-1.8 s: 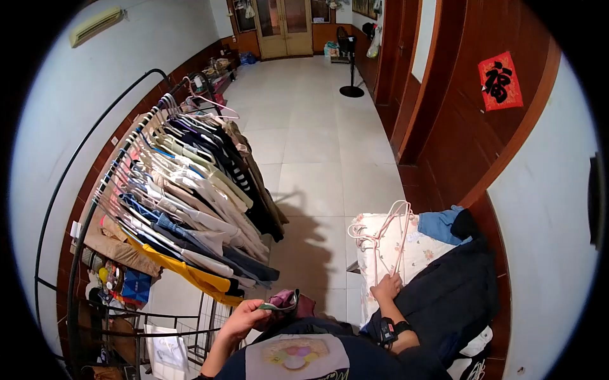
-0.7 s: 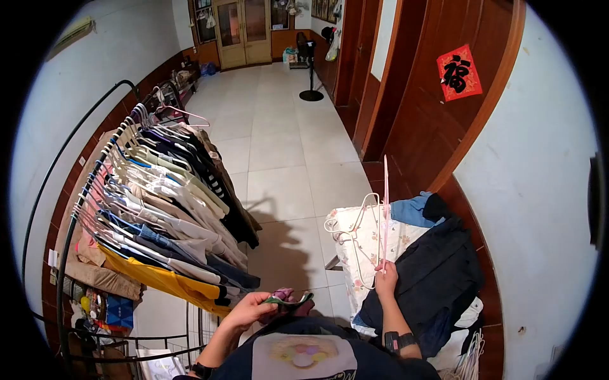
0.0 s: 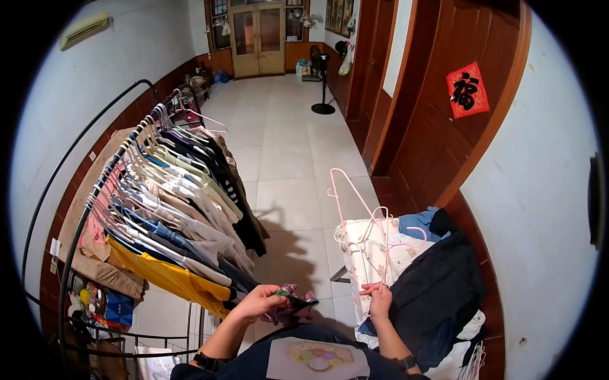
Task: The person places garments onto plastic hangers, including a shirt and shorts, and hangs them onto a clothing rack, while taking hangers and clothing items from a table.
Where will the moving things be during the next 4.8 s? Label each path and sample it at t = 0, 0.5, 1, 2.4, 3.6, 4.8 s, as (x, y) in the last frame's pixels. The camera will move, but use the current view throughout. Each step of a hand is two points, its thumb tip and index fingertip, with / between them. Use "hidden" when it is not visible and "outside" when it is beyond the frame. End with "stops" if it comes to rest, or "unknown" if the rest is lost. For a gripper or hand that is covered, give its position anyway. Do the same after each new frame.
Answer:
maroon shirt with green collar: (290, 306) (274, 294) (271, 263) (311, 282) (317, 289) (250, 339)
pink plastic hanger: (373, 233) (391, 243) (356, 274) (333, 246) (291, 252) (224, 304)
left hand: (285, 296)/(288, 298) (262, 258)/(267, 263) (258, 230)/(263, 226) (321, 243)/(327, 236) (286, 254)/(277, 247) (191, 301)/(188, 293)
right hand: (372, 290)/(368, 290) (381, 277)/(380, 277) (376, 284)/(369, 279) (377, 262)/(385, 261) (385, 261)/(384, 247) (301, 301)/(296, 293)

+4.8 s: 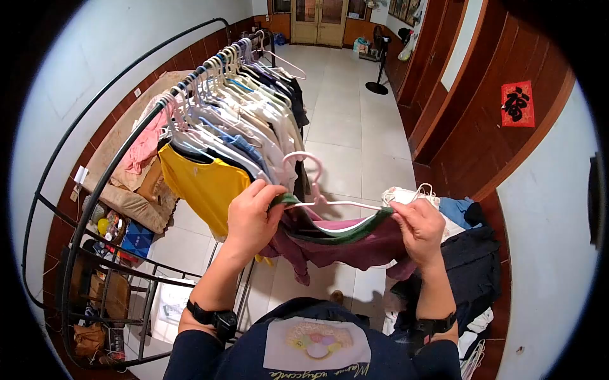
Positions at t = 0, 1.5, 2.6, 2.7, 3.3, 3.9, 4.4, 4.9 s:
maroon shirt with green collar: (338, 247) (336, 261) (331, 245) (332, 246) (347, 268) (358, 276) (331, 278) (279, 255)
pink plastic hanger: (321, 206) (334, 226) (343, 204) (346, 204) (395, 221) (368, 244) (321, 261) (232, 199)
left hand: (280, 202)/(283, 191) (268, 220)/(267, 217) (270, 202)/(272, 197) (271, 204)/(272, 198) (248, 216)/(248, 211) (308, 243)/(305, 240) (272, 264)/(265, 260) (198, 201)/(196, 195)
right hand: (393, 214)/(394, 203) (431, 268)/(434, 255) (430, 249)/(445, 220) (414, 246)/(428, 218) (445, 252)/(447, 241) (439, 266)/(438, 258) (409, 289)/(408, 280) (314, 239)/(312, 235)

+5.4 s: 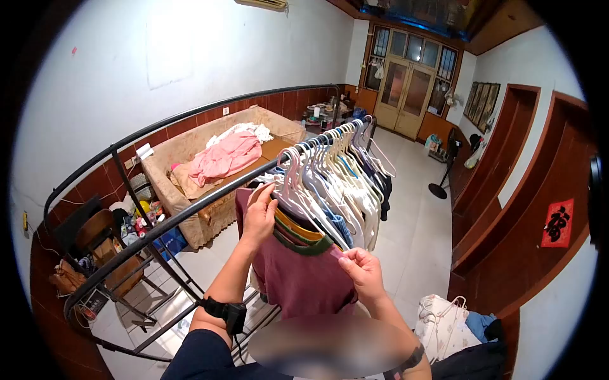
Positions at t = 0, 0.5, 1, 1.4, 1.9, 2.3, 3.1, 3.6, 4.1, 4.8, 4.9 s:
maroon shirt with green collar: (300, 275) (298, 269) (287, 266) (280, 269) stops
pink plastic hanger: (293, 201) (293, 195) (304, 218) stops
black collared garment: (471, 363) (471, 363) (471, 363) (471, 363) (471, 363) (471, 363) (528, 353) (553, 333) (471, 335) (422, 344) (428, 346)
left hand: (277, 200)/(274, 183) (291, 205)/(282, 186) (343, 267)/(345, 249) (393, 336)/(399, 334) (436, 361)/(442, 359) (433, 374)/(440, 370) (427, 373)/(435, 368) (434, 360)/(445, 354) (489, 324)/(495, 303) (410, 329)/(408, 327) (411, 334)/(408, 332)
right hand: (340, 258)/(339, 257) (325, 249)/(324, 247) (360, 291)/(358, 287) (427, 347)/(432, 344) outside/(429, 377) outside/(434, 375) (468, 377)/(474, 377) (554, 324)/(557, 317) (488, 351)/(499, 339) (441, 351)/(443, 340) (436, 354)/(434, 344)

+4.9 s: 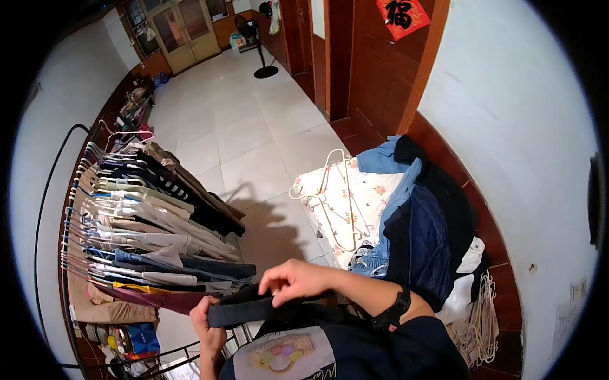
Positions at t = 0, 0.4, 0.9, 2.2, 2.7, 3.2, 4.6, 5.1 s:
black collared garment: (249, 309) (289, 295) (290, 309) (270, 281) (265, 279) (278, 273) (273, 264) (282, 272)
white plastic hanger: (333, 195) (333, 195) (334, 193) (323, 239) (315, 302) (312, 294) (301, 281) (299, 268)
left hand: (222, 307)/(219, 306) (266, 330)/(259, 315) (264, 336)/(259, 316) (220, 277)/(223, 265) (220, 283)/(219, 269) (223, 274)/(226, 265) (286, 293)/(284, 284) (282, 276)/(291, 261)
right hand: (277, 303)/(265, 293) (328, 235)/(339, 222) (341, 237)/(349, 222) (351, 257)/(343, 249) (343, 313)/(332, 304) (335, 309)/(326, 298) (301, 291)/(302, 289) (299, 272)/(308, 267)

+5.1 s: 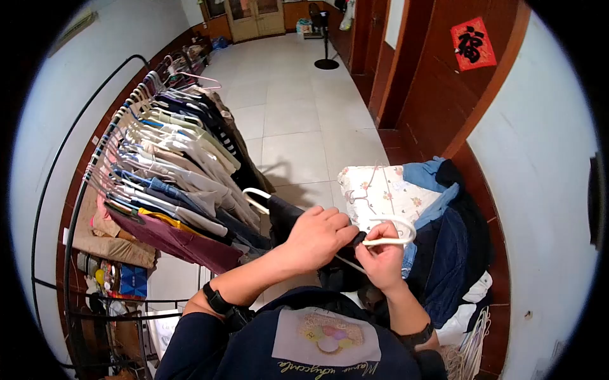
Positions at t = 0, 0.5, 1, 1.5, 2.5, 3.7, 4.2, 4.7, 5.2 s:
black collared garment: (314, 249) (351, 233) (366, 233) (361, 241) (331, 235) (306, 245) (303, 227) (314, 227) (311, 228)
white plastic hanger: (347, 242) (369, 204) (391, 246) (326, 239) (289, 220) (304, 213) (324, 194) (316, 190) (292, 189)
left hand: (341, 241)/(354, 229) (344, 199)/(370, 185) (363, 250)/(397, 234) (310, 242)/(328, 224) (280, 223)/(285, 200) (275, 241)/(268, 203) (238, 195)/(235, 191) (286, 204)/(271, 175) (257, 202)/(244, 192)
right hand: (357, 242)/(367, 238) (374, 249)/(382, 249) (365, 229)/(385, 222) (409, 256)/(410, 238) (368, 244)/(379, 218) (356, 233)/(357, 206) (368, 221)/(373, 194) (367, 214)/(372, 189) (409, 214)/(422, 209)

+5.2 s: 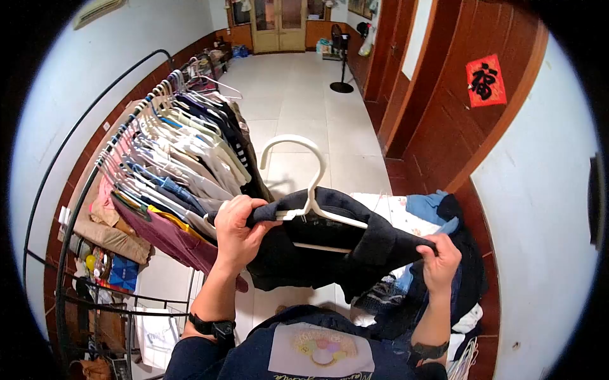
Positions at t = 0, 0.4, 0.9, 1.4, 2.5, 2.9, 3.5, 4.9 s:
black collared garment: (324, 249) (348, 254) (381, 246) (336, 250) (115, 277) (112, 252) (120, 247) (341, 225)
white plastic hanger: (310, 211) (348, 214) (389, 197) (346, 198) (99, 236) (84, 202) (92, 204) (316, 188)
left hand: (275, 218)/(265, 207) (300, 221)/(287, 208) (308, 216)/(302, 199) (281, 213)/(270, 205) (117, 236)/(109, 227) (131, 224)/(110, 208) (162, 235)/(143, 214) outside/(412, 375)
right hand: (414, 245)/(425, 240) (422, 240)/(433, 225) (444, 212)/(445, 206) (408, 211)/(409, 201) (166, 254)/(164, 243) (131, 219)/(132, 211) (150, 224)/(148, 214) (366, 275)/(370, 272)

